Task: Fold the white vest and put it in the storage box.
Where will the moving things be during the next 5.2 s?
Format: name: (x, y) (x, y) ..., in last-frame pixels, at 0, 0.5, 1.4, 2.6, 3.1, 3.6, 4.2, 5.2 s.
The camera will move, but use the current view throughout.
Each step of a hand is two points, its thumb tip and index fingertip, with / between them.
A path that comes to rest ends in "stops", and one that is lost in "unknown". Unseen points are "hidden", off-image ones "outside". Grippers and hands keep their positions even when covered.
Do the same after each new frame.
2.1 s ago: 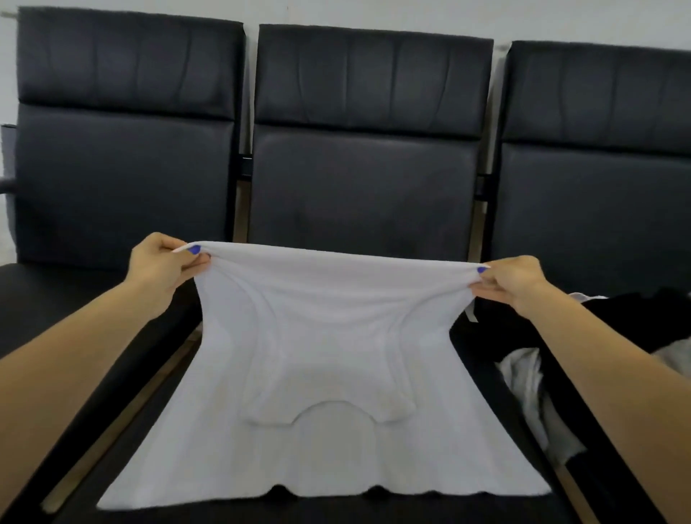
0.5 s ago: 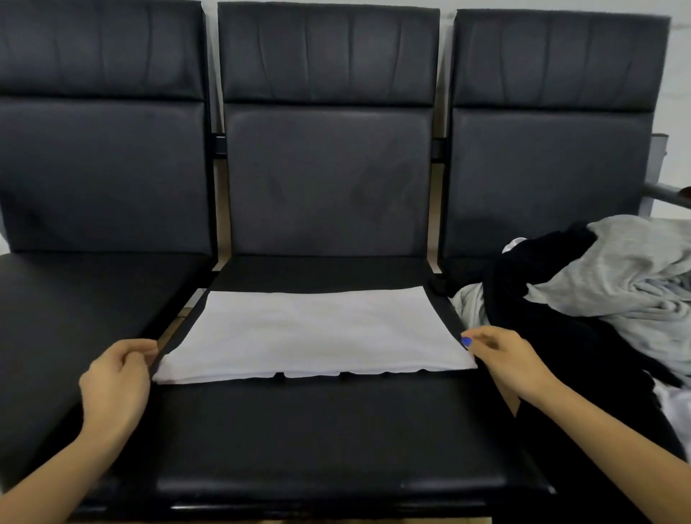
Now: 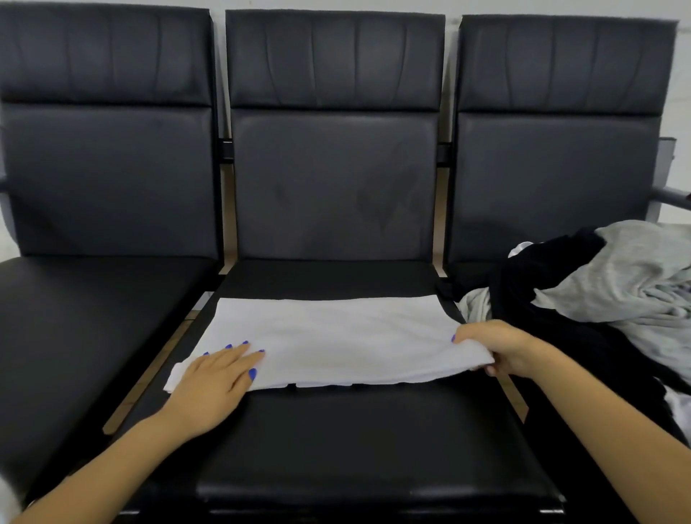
white vest: (329, 341) (360, 380) (311, 407) (291, 382) (290, 381) (291, 390) (299, 402) (283, 362)
left hand: (259, 364)/(265, 341) (290, 439)/(301, 420) (257, 323)/(292, 334) (224, 363)/(233, 359) (225, 347)/(235, 336) (288, 351)/(275, 329) (286, 356)/(275, 332) (209, 338)/(246, 353)
right hand: (451, 346)/(454, 346) (505, 371)/(522, 366) (254, 330)/(248, 334) (217, 470)/(197, 408) (235, 435)/(182, 433) (306, 398)/(300, 357) (343, 363)/(341, 373) (285, 305)/(272, 308)

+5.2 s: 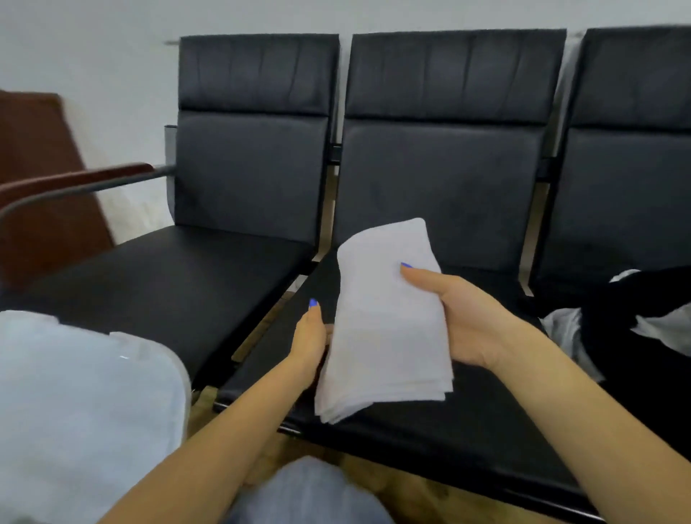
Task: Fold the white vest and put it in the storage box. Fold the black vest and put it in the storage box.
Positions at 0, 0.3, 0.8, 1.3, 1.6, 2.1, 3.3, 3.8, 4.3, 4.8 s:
white vest: (387, 322) (225, 344) outside outside outside outside outside hidden hidden hidden
black vest: (653, 400) (653, 400) (653, 400) (653, 400) (653, 400) (653, 400) (653, 400) (653, 400) (653, 400) outside
left hand: (317, 302)/(341, 321) (186, 325)/(229, 322) outside outside outside outside (141, 403)/(151, 387) (571, 479)/(589, 444) (629, 517)/(676, 458) (662, 494)/outside
right hand: (398, 275)/(381, 280) (292, 250)/(270, 263) outside outside outside outside (163, 396)/(172, 392) outside outside outside

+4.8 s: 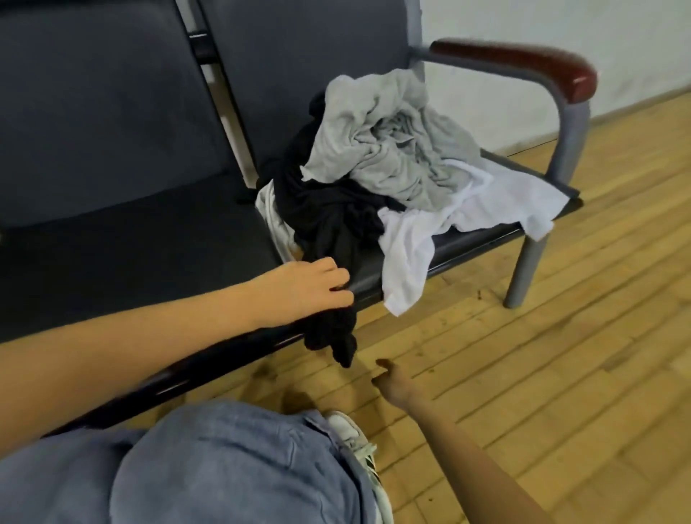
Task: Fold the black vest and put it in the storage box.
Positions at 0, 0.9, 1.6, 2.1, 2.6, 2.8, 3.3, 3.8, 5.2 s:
black vest: (330, 276) outside outside (18, 346) (13, 325) (3, 318) outside (61, 309) (24, 318)
black garment: (294, 167) (294, 167) (294, 167) (294, 167) (279, 189) (273, 189) (250, 175) stops
left hand: (317, 293)/(338, 295) outside (4, 271)/(47, 244) (129, 288)/(128, 281) (13, 245)/(44, 253) outside/(59, 246) outside/(4, 198) outside (37, 238)/(52, 254)
right hand: (375, 383)/(379, 365) (173, 309)/(183, 257) (65, 322)/(60, 320) (184, 237)/(178, 239) (222, 250)/(214, 229) (249, 245)/(250, 243) (101, 248)/(64, 293) (151, 206)/(121, 177) (150, 253)/(178, 245)

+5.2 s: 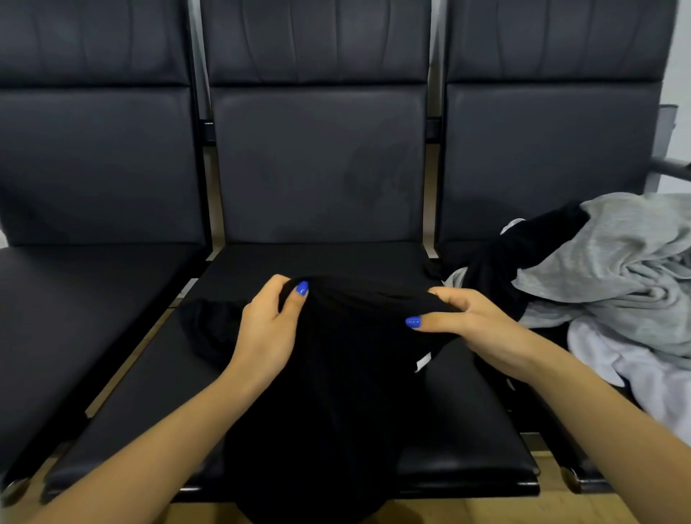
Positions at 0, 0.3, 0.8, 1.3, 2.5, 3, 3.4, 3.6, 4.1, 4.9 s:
black vest: (324, 389) (322, 397) (314, 444) (325, 436) (324, 435) (318, 434) (317, 475) (371, 494) (320, 378) (288, 353)
left hand: (303, 281)/(306, 299) (301, 310)/(313, 311) (353, 379)/(330, 411) (396, 369)/(385, 356) (333, 325)/(327, 347) (329, 338)/(324, 362) (332, 449)/(318, 462) (326, 424)/(333, 451) unknown
right hand: (404, 335)/(407, 324) (418, 318)/(436, 308) (438, 354)/(414, 341) (404, 364)/(403, 368) (430, 357)/(428, 355) (424, 368)/(440, 362) (457, 361)/(469, 352) (469, 355)/(461, 357) (534, 33)/(518, 80) (394, 171)/(392, 165)

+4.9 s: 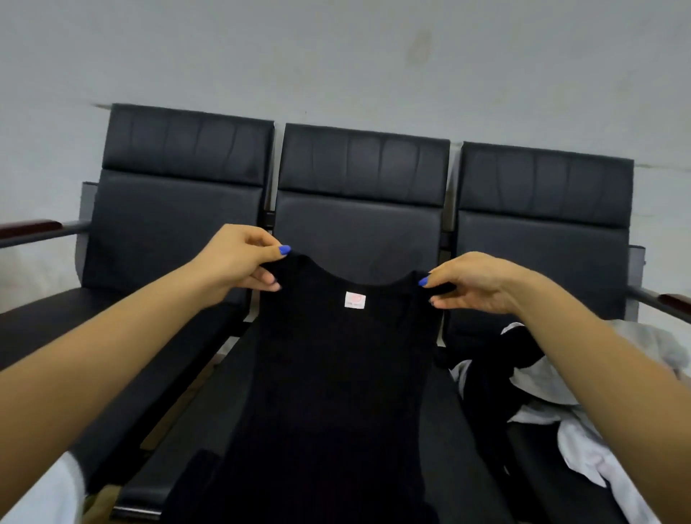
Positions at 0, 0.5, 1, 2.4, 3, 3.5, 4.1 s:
black vest: (335, 411) (337, 410) (342, 409) (325, 466) (335, 462) stops
left hand: (287, 250)/(283, 257) (300, 321)/(304, 324) (306, 309)/(292, 294) (285, 444)/(277, 404) (273, 444)/(271, 398) (260, 446)/(267, 407) (252, 448)/(260, 406)
right hand: (423, 288)/(422, 284) (376, 323)/(382, 324) (370, 322)/(375, 307) (417, 439)/(433, 458) (462, 431)/(472, 442) (462, 429)/(463, 414) (473, 450)/(452, 424)

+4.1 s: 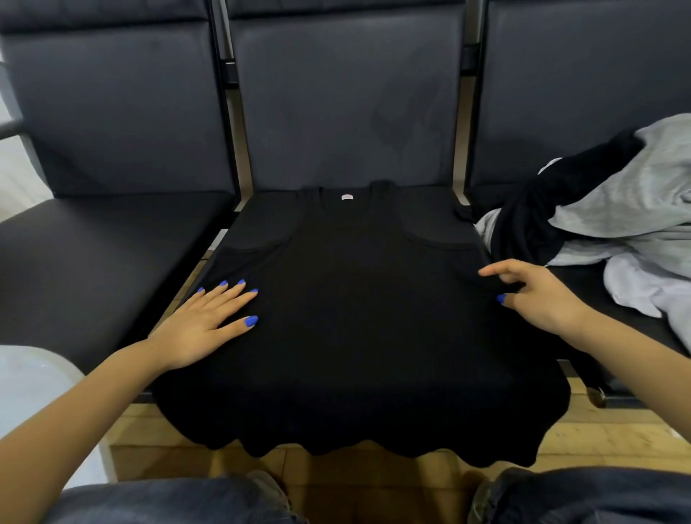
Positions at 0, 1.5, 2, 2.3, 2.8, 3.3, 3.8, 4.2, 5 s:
black vest: (356, 330) (350, 323) (350, 323) (350, 323) (352, 285) (347, 281) (329, 276) (340, 381) (351, 369)
left hand: (246, 326)/(258, 285) (252, 281)/(255, 269) (236, 345)/(264, 309) (246, 263)/(260, 250) (306, 197)/(301, 183) (304, 184)/(294, 178) (235, 127)/(234, 121) (115, 337)/(179, 302) (247, 382)/(251, 393)
right hand: (503, 299)/(479, 276) (417, 271)/(420, 248) (413, 316)/(410, 283) (413, 277)/(423, 246) (380, 192)/(388, 189) (377, 175)/(386, 173) (408, 133)/(422, 133) (441, 292)/(472, 283) (430, 406)/(436, 403)

